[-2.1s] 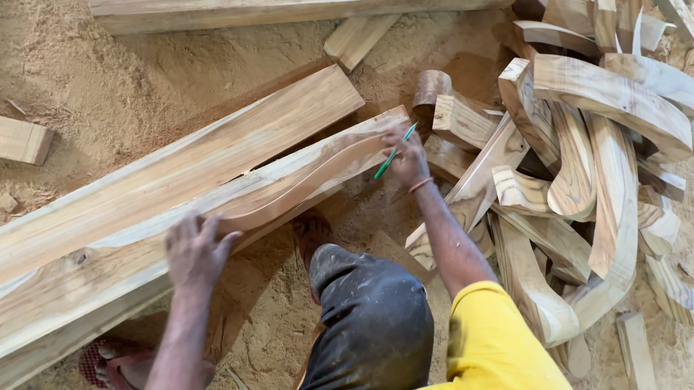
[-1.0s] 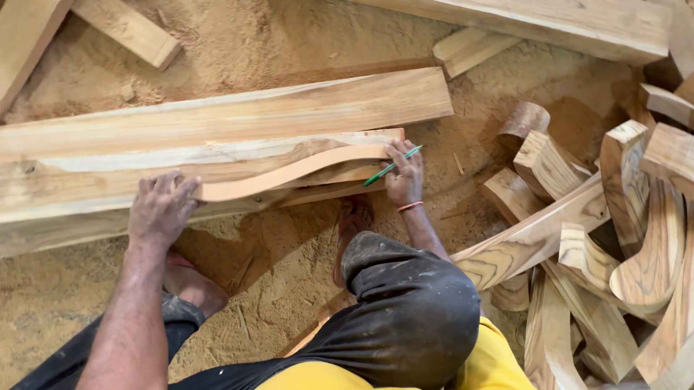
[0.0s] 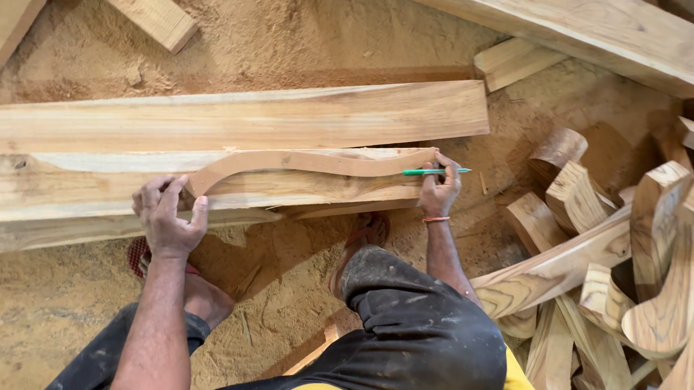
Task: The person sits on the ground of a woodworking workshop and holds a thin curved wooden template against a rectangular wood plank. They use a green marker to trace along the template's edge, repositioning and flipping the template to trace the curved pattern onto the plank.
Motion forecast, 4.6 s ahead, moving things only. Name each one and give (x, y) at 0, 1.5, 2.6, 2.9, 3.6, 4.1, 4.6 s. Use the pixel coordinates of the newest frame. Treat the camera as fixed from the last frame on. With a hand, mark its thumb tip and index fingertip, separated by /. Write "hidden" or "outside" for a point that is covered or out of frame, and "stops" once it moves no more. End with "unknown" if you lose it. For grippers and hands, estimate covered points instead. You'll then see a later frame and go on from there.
thin curved wooden template: (307, 161) (309, 161) (313, 157) (310, 155) (420, 149) (329, 184) (321, 179)
green marker pen: (436, 171) (437, 173) (443, 169) (428, 174) (380, 206) (438, 209) (434, 204)
left hand: (202, 196)/(185, 177) (196, 198)/(182, 185) (202, 195)/(186, 174) (192, 184)/(181, 171) (293, 224)/(299, 185) (251, 222)/(254, 196) (273, 213)/(264, 178)
right hand: (426, 164)/(435, 154) (429, 164)/(436, 161) (433, 159)/(439, 161) (409, 160)/(417, 162) (362, 187)/(358, 170) (425, 190)/(437, 186) (420, 189)/(427, 187)

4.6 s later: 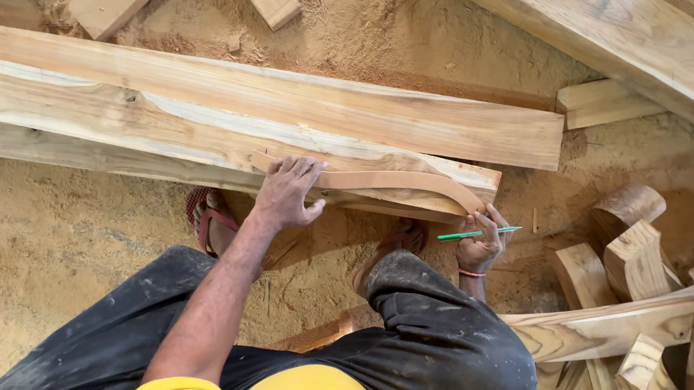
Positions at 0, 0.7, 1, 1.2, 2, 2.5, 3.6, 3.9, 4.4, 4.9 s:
thin curved wooden template: (371, 180) (374, 179) (372, 179) (366, 182) (367, 186) (367, 182) (377, 164) (376, 165) (373, 166) (369, 168)
green marker pen: (478, 233) (482, 234) (481, 236) (479, 240) (471, 247) (476, 240) (481, 233) (481, 233) (478, 236) (477, 238)
left hand: (319, 201)/(319, 166) (320, 184)/(326, 174) (323, 187)/(326, 175) (310, 194)/(316, 179) (283, 196)/(287, 179) (295, 189)/(298, 173) (274, 144)/(274, 110) (273, 143)/(274, 107) (270, 146)/(274, 118) (266, 149)/(269, 117)
right hand: (467, 215)/(475, 214) (472, 217)/(480, 216) (472, 218)/(481, 217) (470, 222)/(478, 220) (464, 230)/(471, 227) (471, 223)/(475, 223) (476, 216)/(481, 217) (475, 217)/(481, 217) stops

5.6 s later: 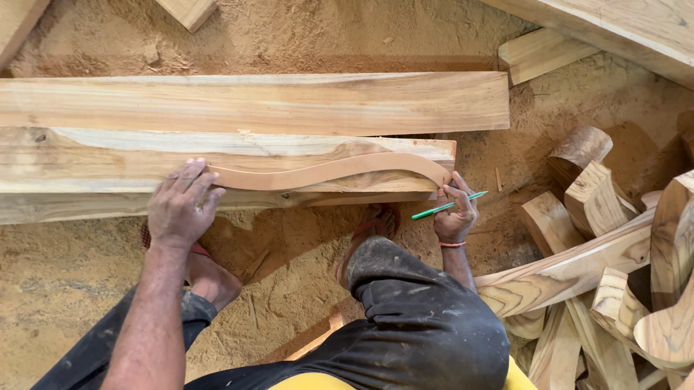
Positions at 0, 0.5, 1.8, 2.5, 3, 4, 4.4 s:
thin curved wooden template: (325, 171) (331, 172) (332, 171) (334, 175) (361, 106) (338, 178) (329, 165)
green marker pen: (448, 206) (450, 203) (449, 202) (468, 205) (391, 213) (456, 190) (453, 171)
left hand: (221, 190)/(213, 174) (221, 192)/(218, 185) (226, 190)/(218, 187) (280, 201)/(271, 178) (391, 237)/(386, 222) (235, 212)/(225, 191) (229, 206)/(222, 187)
right hand: (440, 190)/(444, 188) (437, 189)/(444, 187) (437, 188)/(443, 188) (456, 188)/(465, 185) (370, 213)/(376, 177) (445, 179)/(459, 166) (437, 162)/(452, 145)

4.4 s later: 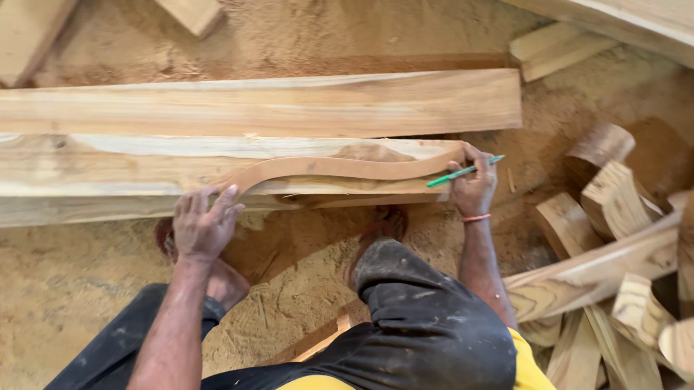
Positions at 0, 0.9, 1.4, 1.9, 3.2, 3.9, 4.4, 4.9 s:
thin curved wooden template: (336, 167) (340, 153) (344, 155) (336, 159) (340, 152) (336, 160) (338, 170) (349, 159)
green marker pen: (464, 171) (467, 161) (464, 162) (461, 166) (464, 172) (455, 193) (453, 201) (470, 210)
left hand: (239, 208)/(231, 189) (238, 193)/(225, 175) (235, 196)/(219, 172) (230, 199)/(215, 177) (226, 175)/(212, 149) (224, 170)/(207, 147) (271, 167)/(266, 143) (283, 166)/(268, 140)
right hand: (447, 162)/(463, 145) (455, 150)/(466, 139) (452, 152)/(462, 140) (449, 157)/(460, 144) (450, 163)/(463, 153) (445, 182)/(458, 172) (443, 189)/(455, 180) (469, 192)/(478, 186)

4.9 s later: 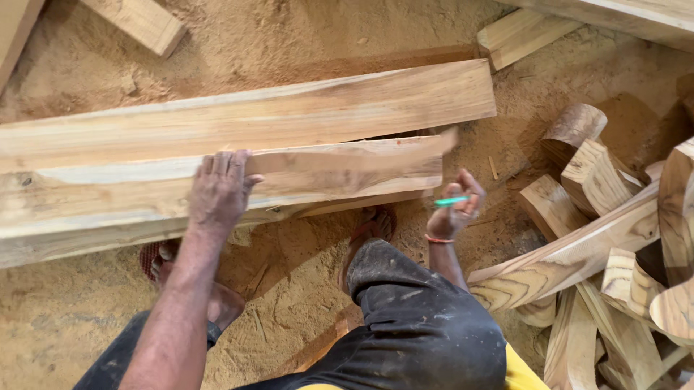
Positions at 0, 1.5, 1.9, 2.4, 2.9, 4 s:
thin curved wooden template: (331, 161) (309, 183) (311, 170) (312, 170) (308, 173) (327, 154)
green marker pen: (455, 199) (435, 192) (437, 180) (434, 183) (432, 191) (452, 156)
left hand: (265, 176)/(246, 151) (286, 205)/(285, 190) (289, 192)/(285, 178) (287, 192)/(285, 181) (282, 195)/(282, 186) (290, 176)/(297, 169)
right hand: (452, 182)/(460, 175) (425, 182)/(433, 171) (428, 166)/(432, 161) (427, 170)/(430, 166) (432, 176)/(435, 173) (442, 144)/(448, 147)

